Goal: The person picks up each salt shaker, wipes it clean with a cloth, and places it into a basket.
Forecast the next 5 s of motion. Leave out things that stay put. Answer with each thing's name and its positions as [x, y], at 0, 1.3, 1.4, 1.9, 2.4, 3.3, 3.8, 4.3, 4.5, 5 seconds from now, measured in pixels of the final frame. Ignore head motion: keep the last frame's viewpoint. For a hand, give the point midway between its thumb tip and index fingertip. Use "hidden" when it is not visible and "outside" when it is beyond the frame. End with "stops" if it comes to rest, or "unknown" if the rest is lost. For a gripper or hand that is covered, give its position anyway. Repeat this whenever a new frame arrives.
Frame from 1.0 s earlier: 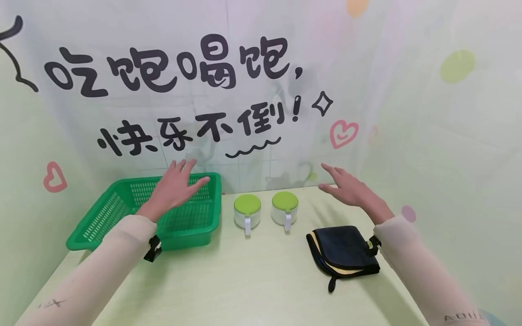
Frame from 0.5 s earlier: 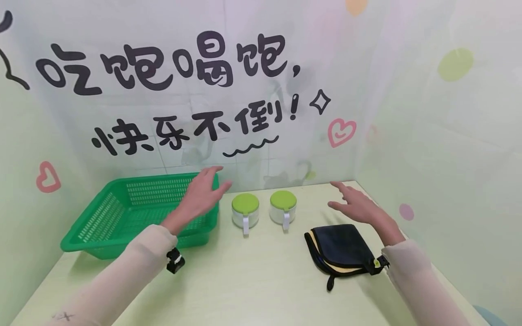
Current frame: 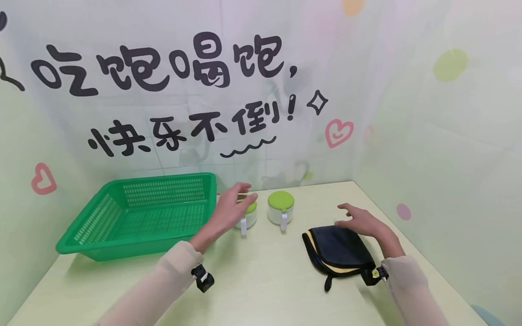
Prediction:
salt shaker with green lid: [281, 207] [281, 207] [281, 207] [281, 207] [281, 207] [281, 207] [281, 205] [285, 194] [286, 190] [284, 188]
dark blue and yellow cloth: [339, 250] [338, 244] [339, 241] [341, 234] [344, 219] [345, 216] [347, 216] [348, 212] [348, 208] [347, 198]
left hand: [246, 189] [275, 217] [276, 218] [277, 218] [280, 219] [281, 217] [277, 217] [276, 204] [276, 201] [272, 199]
right hand: [328, 215] [342, 229] [342, 226] [339, 213] [340, 196] [340, 190] [343, 191] [344, 185] [346, 181] [345, 171]

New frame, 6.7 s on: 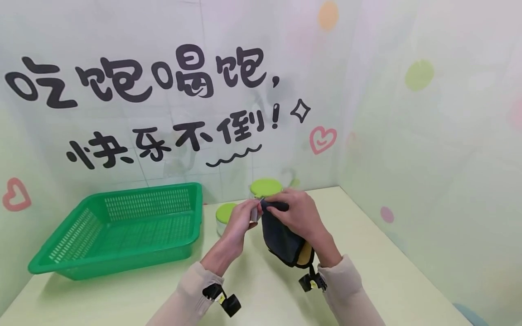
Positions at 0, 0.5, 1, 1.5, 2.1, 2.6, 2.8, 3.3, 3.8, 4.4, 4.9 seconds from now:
salt shaker with green lid: [267, 195] [263, 192] [259, 192] [260, 195] [256, 198] stops
dark blue and yellow cloth: [286, 235] [284, 241] [284, 244] [278, 238] [281, 239] [282, 245] [282, 248] [286, 248] [282, 239] [282, 236] [283, 245]
left hand: [252, 205] [250, 202] [245, 202] [247, 209] [243, 209] [241, 208] stops
right hand: [260, 204] [257, 215] [256, 217] [255, 209] [258, 208] [254, 218] [253, 222] [257, 221] [257, 212] [258, 207] [256, 216]

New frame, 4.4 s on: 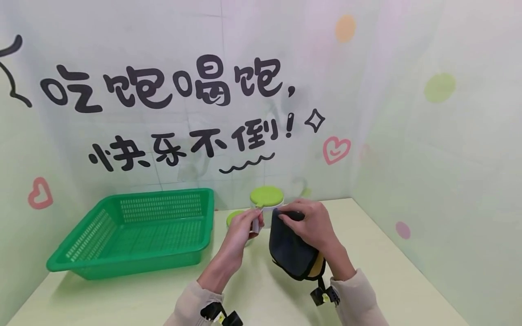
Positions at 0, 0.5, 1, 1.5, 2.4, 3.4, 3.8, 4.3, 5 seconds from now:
dark blue and yellow cloth: [294, 245] [296, 254] [299, 257] [298, 256] [297, 246] [302, 254] [298, 244] [295, 242] [298, 249]
right hand: [271, 214] [268, 223] [271, 227] [270, 226] [274, 214] [274, 224] [275, 215] [276, 211] [272, 219]

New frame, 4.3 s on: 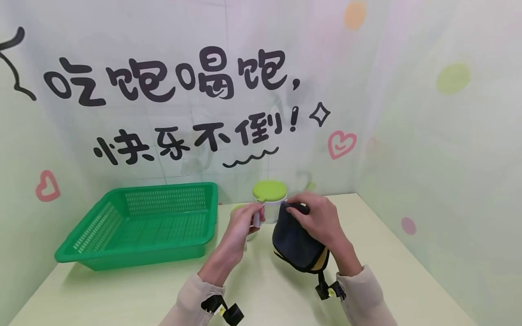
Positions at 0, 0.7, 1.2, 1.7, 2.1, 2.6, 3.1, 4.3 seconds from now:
right hand: [279, 206] [276, 215] [277, 217] [279, 206] [283, 202] [278, 214] [280, 215] [283, 202]

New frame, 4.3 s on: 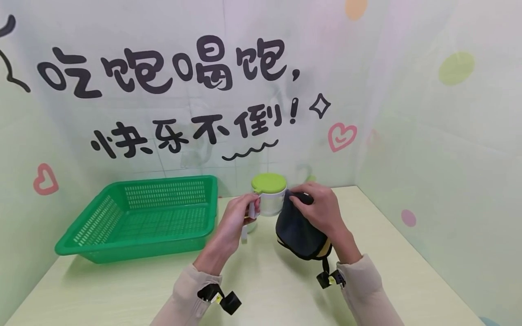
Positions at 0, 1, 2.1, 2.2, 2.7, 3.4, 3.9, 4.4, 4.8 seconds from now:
dark blue and yellow cloth: [302, 227] [306, 232] [299, 222] [298, 221] [297, 225] [295, 234] [294, 227] [296, 225] [296, 217]
left hand: [251, 201] [248, 200] [248, 202] [249, 202] [248, 202] [244, 204] stops

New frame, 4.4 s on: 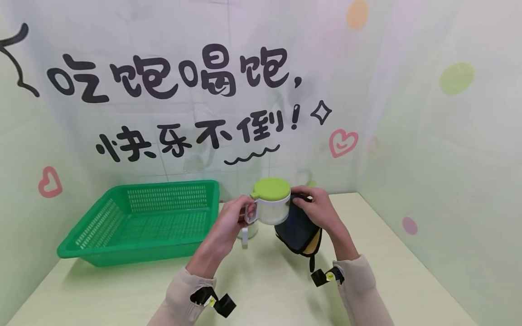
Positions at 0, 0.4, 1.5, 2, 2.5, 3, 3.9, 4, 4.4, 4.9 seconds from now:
salt shaker with green lid: [272, 200] [273, 201] [275, 209] [274, 205] [274, 204] [275, 205] [285, 218] stops
dark blue and yellow cloth: [299, 227] [299, 220] [291, 229] [289, 235] [290, 234] [287, 237] [285, 247] [285, 248] [291, 247] [302, 226]
left hand: [245, 207] [246, 208] [244, 211] [243, 206] [242, 205] [243, 205] [250, 212] stops
right hand: [283, 195] [284, 189] [277, 191] [277, 204] stops

